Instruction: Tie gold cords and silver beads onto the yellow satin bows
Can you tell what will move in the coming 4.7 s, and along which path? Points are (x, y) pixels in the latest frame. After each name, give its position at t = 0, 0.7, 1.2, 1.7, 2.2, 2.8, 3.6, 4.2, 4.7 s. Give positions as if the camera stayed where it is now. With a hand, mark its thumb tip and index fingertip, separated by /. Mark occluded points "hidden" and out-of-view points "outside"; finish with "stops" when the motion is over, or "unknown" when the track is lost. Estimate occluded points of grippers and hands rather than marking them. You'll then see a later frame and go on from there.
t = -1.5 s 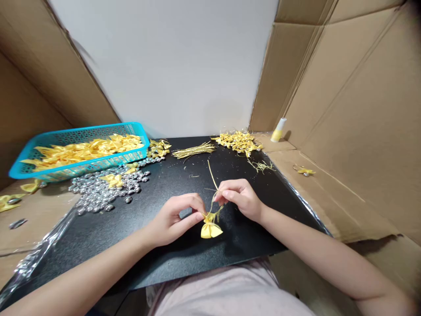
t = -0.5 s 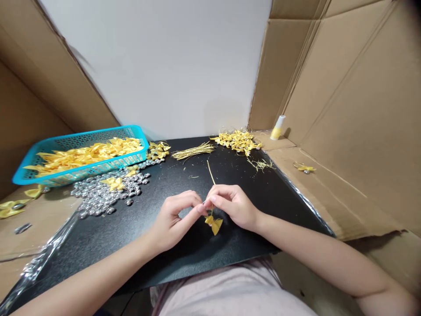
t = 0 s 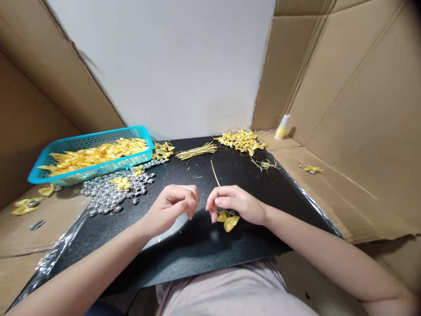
yellow satin bow with gold cord: (228, 219) (211, 142) (205, 149) (213, 149) (217, 162) (204, 149) (201, 147) (214, 166) (222, 161)
thin metal needle: (212, 149) (200, 68) (227, 47) (238, 31) (231, 67) (216, 98) (237, 86) (203, 74) (237, 51)
left hand: (199, 201)/(189, 222) (213, 160)/(211, 142) (208, 137)/(205, 147) (207, 143)/(209, 148) (216, 148)/(209, 164) (203, 142)/(205, 125) (201, 142)/(206, 133) (235, 174)/(229, 165) (227, 151)/(219, 158)
right hand: (212, 203)/(210, 212) (203, 80)/(197, 94) (221, 57)/(220, 68) (231, 53)/(232, 65) (223, 75)/(218, 74) (228, 112)/(227, 130) (248, 42)/(236, 78) (199, 90)/(199, 111) (227, 55)/(220, 82)

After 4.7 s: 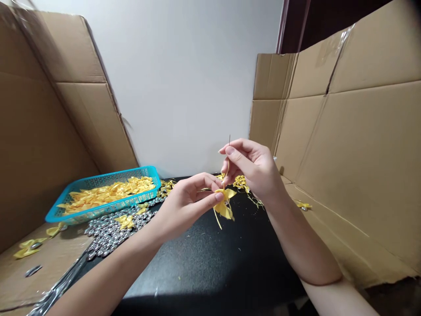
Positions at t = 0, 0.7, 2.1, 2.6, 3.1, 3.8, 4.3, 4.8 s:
yellow satin bow with gold cord: (223, 201) (216, 196) (211, 186) (211, 189) (209, 186) (206, 181) (208, 184) (210, 184)
thin metal needle: (229, 144) (228, 152) (225, 152) hidden hidden hidden hidden hidden
left hand: (226, 194)/(221, 198) (219, 186)/(215, 203) (207, 186)/(204, 198) (205, 190)/(206, 198) (207, 187)/(205, 197) (200, 180)/(199, 190) (203, 184)/(199, 197) (205, 183)/(201, 196)
right hand: (224, 147)/(221, 155) (218, 196)/(228, 183) (217, 187)/(224, 183) (216, 170)/(221, 173) (211, 188)/(207, 191) (226, 208)/(227, 212) (208, 178)/(206, 169) (206, 171)/(209, 175)

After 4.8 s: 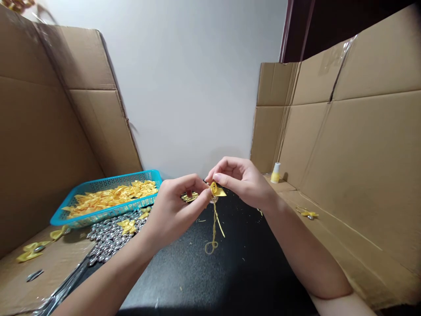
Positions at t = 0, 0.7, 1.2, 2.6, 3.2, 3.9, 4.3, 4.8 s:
left hand: (210, 189)/(206, 203) (205, 191)/(208, 200) (204, 192)/(208, 196) (206, 189)/(208, 196) (207, 188)/(207, 193) (207, 185)/(207, 191) (206, 186)/(208, 190) (207, 188)/(208, 196)
right hand: (212, 178)/(214, 181) (213, 176)/(216, 180) (210, 174)/(212, 180) (215, 174)/(221, 172) (215, 173)/(221, 170) (213, 175)/(221, 173) (214, 174)/(221, 177) (211, 189)/(227, 193)

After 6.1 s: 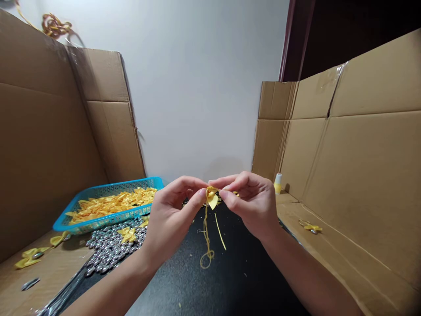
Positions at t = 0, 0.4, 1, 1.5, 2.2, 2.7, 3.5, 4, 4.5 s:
yellow satin bow with gold cord: (212, 196) (212, 195) (208, 190) (208, 183) (205, 183) (211, 186) (215, 197) (219, 206) (220, 210)
left hand: (209, 189)/(210, 191) (208, 192)/(207, 201) (207, 184)/(204, 196) (210, 183)/(207, 189) (211, 183)/(210, 191) (217, 188)/(208, 190) (218, 198)/(217, 201) (223, 207)/(215, 213) (225, 216)/(217, 216)
right hand: (217, 194)/(228, 198) (218, 193)/(226, 195) (214, 186)/(220, 187) (217, 189)/(219, 192) (213, 189)/(216, 192) (217, 189)/(219, 193) (220, 193)/(225, 194) (221, 190)/(229, 189) (219, 192)/(225, 191)

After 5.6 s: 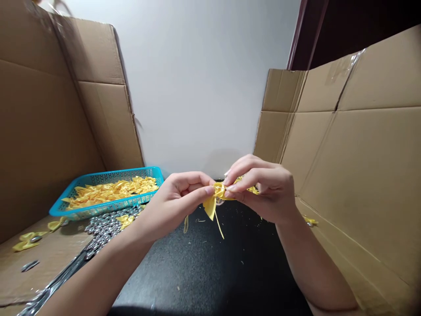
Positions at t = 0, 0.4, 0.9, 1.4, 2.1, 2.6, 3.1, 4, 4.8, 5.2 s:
yellow satin bow with gold cord: (214, 196) (218, 200) (211, 194) (210, 191) (209, 193) (209, 191) (210, 199) (214, 201) (210, 186) (209, 186)
left hand: (217, 187)/(217, 197) (222, 195)/(219, 204) (210, 180)/(210, 191) (208, 186)/(210, 188) (207, 192)/(208, 192) (208, 188)/(207, 191) (208, 193)/(207, 200) (193, 201)/(182, 208) (209, 196)/(205, 203) (211, 200)/(208, 207)
right hand: (226, 195)/(234, 201) (228, 201)/(233, 211) (223, 192)/(227, 200) (222, 189)/(225, 196) (220, 188)/(223, 197) (219, 188)/(222, 196) (215, 198)/(218, 199) (220, 202)/(225, 200) (219, 193)/(219, 197) (219, 193)/(218, 197)

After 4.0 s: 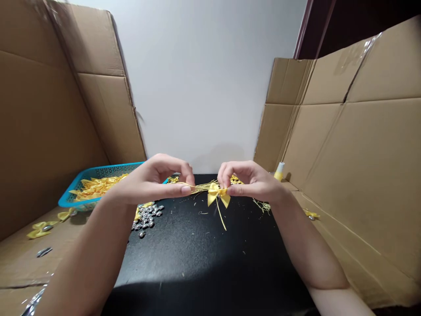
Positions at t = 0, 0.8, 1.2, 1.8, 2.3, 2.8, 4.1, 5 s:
yellow satin bow with gold cord: (218, 193) (213, 179) (212, 179) (213, 181) (216, 184) (217, 175) (214, 182) (210, 177)
left hand: (196, 193)/(185, 200) (212, 188)/(208, 196) (214, 192)/(211, 199) (216, 191)/(210, 202) (217, 196)/(211, 204) (214, 185)/(214, 192) (203, 176)/(201, 184) (206, 172)/(202, 182)
right hand: (223, 194)/(228, 193) (222, 185)/(222, 189) (222, 185)/(221, 189) (223, 182)/(222, 184) (221, 189)/(223, 194) (220, 181)/(221, 189) (220, 174)/(221, 180) (223, 169)/(223, 174)

